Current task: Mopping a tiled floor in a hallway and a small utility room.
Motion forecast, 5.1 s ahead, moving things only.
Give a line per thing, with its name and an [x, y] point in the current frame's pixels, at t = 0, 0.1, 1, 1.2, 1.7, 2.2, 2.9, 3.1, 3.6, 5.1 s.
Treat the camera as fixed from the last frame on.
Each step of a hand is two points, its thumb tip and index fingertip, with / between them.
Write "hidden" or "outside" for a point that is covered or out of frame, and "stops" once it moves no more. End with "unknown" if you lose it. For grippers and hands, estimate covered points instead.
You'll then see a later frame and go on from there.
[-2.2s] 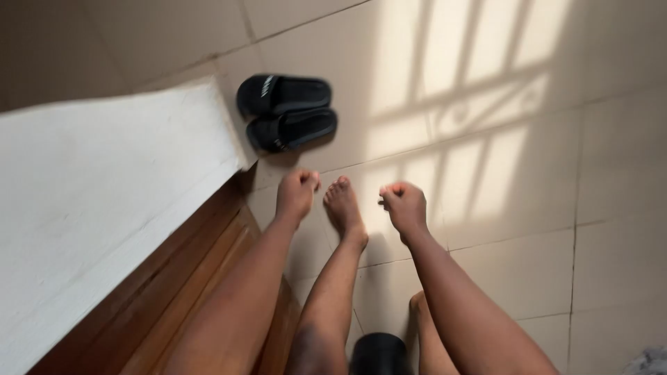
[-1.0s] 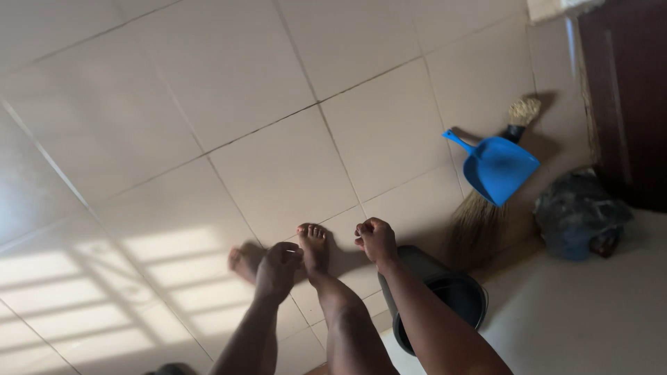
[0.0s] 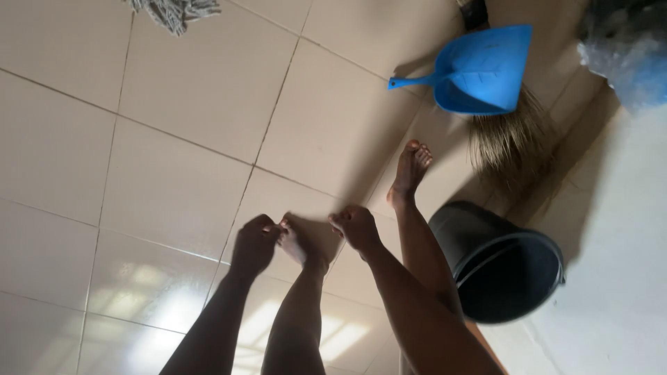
blue plastic dustpan: [479, 71] [479, 71] [493, 65] [493, 67] [461, 9] [439, 7] [512, 9] [472, 44] outside outside
straw hand broom: [502, 123] [502, 123] [502, 123] [502, 123] [502, 123] [475, 75] [629, 78] outside outside outside
left hand: [277, 224]/[273, 228] [308, 214]/[306, 219] [434, 80]/[439, 59] [438, 87]/[439, 79] [438, 72]/[428, 69] [427, 74]/[417, 74] [468, 124]/[450, 117] [434, 172]/[415, 163] outside outside
right hand: [330, 217]/[339, 225] [347, 202]/[356, 214] [502, 110]/[498, 109] [499, 96]/[493, 97] [524, 53]/[514, 66] [476, 45]/[497, 25] outside outside outside outside

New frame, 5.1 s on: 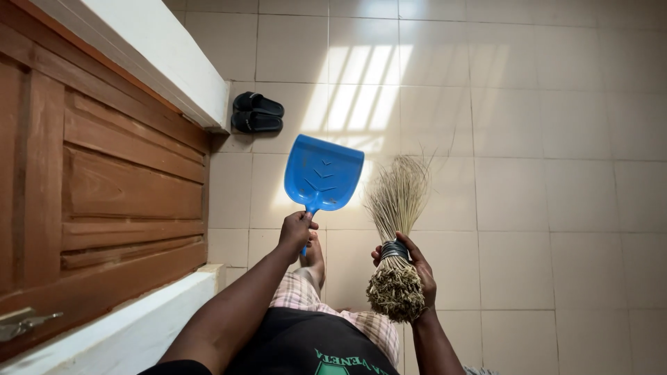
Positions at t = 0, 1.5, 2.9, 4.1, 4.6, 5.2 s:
blue plastic dustpan: [322, 175] [310, 102] [325, 56] hidden hidden hidden
straw hand broom: [396, 229] [335, 120] [353, 78] [353, 78] hidden hidden
left hand: [309, 212]/[314, 220] [306, 126]/[307, 125] [328, 79]/[326, 81] [468, 271]/[465, 265] [513, 365]/[505, 358] outside
right hand: [412, 255]/[400, 232] [325, 132]/[342, 115] [395, 87]/[407, 93] outside outside outside

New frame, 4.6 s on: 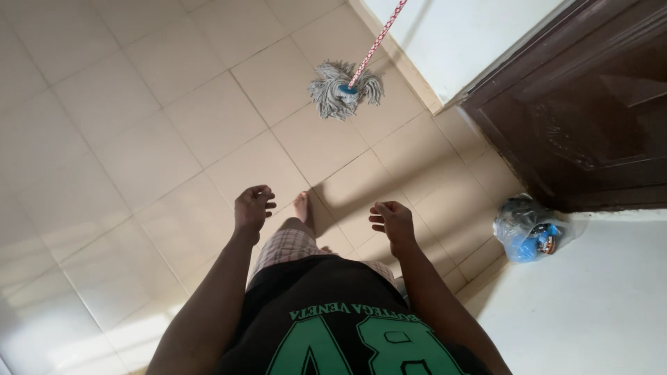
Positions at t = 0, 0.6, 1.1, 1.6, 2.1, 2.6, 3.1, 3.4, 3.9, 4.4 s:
string mop with red patterned handle: [348, 89] [348, 89] [348, 89] [374, 15] [363, 30] [352, 34] [343, 41] [357, 74] [370, 19] [439, 90]
left hand: [268, 187]/[269, 188] [297, 94]/[296, 98] [338, 29]/[336, 38] outside/[365, 6] [364, 18]/[361, 27] [369, 47]/[365, 56] [394, 98]/[400, 113] [408, 145]/[407, 152] [393, 85]/[390, 94] [482, 190]/[465, 185]
right hand: [378, 204]/[375, 207] [382, 108]/[383, 120] [391, 5]/[394, 14] outside [445, 32]/[447, 37] [397, 100]/[398, 100] [396, 112]/[393, 118] [417, 157]/[411, 153] [392, 95]/[394, 95] [491, 193]/[485, 187]

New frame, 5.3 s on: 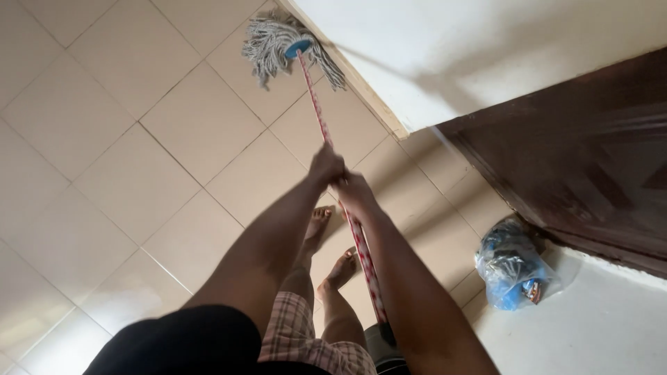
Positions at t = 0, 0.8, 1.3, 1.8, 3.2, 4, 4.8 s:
string mop with red patterned handle: [298, 49] [315, 53] [326, 75] [390, 172] [476, 200] [388, 268] [306, 315]
left hand: [344, 163]/[333, 153] [354, 179]/[347, 167] [358, 218]/[350, 206] [401, 313]/[393, 290] [437, 294]/[428, 279] outside outside
right hand: [331, 180]/[330, 181] [352, 221]/[349, 205] [352, 237]/[357, 216] [397, 361]/[398, 329] [436, 332]/[440, 316] outside outside

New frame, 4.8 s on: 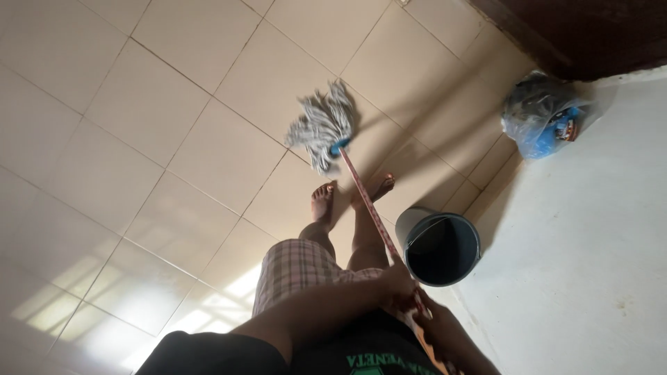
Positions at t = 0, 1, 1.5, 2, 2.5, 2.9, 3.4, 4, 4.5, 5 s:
string mop with red patterned handle: [338, 146] [408, 176] [431, 179] [503, 84] [462, 181] [507, 147] [535, 117] [428, 237] [462, 220] [418, 308]
left hand: [399, 256]/[381, 239] [419, 314]/[405, 309] [427, 314]/[417, 284] [465, 178]/[457, 176] [429, 317]/[421, 291] [447, 255]/[444, 238] [467, 194]/[466, 184] [391, 370]/[396, 348] [422, 300]/[424, 298] outside
right hand: [415, 312]/[417, 284] [420, 358]/[423, 337] [423, 342]/[428, 324] [471, 188]/[457, 187] [398, 335]/[408, 322] [455, 267]/[458, 258] [458, 219]/[467, 207] outside [432, 310]/[417, 313] outside

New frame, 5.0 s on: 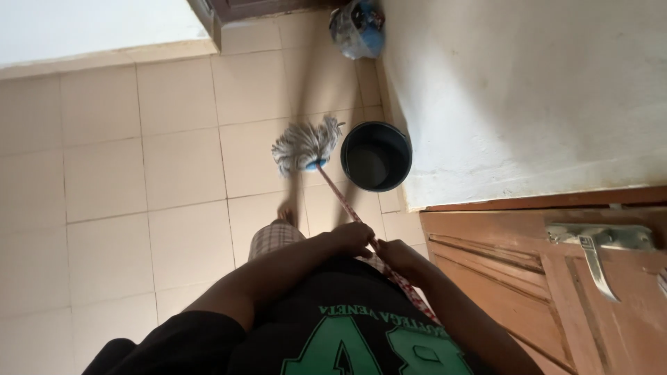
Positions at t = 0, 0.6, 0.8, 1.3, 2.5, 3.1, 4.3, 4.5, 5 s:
string mop with red patterned handle: [315, 161] [293, 172] [289, 163] [280, 131] [372, 45] [342, 119] stops
left hand: [367, 253]/[370, 243] [336, 220]/[344, 203] [327, 219]/[331, 210] [314, 147]/[319, 130] [419, 35]/[420, 14] [369, 128]/[362, 115] [308, 173]/[303, 173] [308, 166]/[302, 166] [375, 119]/[370, 118]
right hand: [376, 238]/[377, 260] [332, 210]/[328, 214] [325, 212]/[325, 214] [319, 132]/[305, 137] outside [433, 12]/[438, 17] [337, 136]/[351, 133] [348, 128]/[350, 130] [392, 136]/[388, 139]

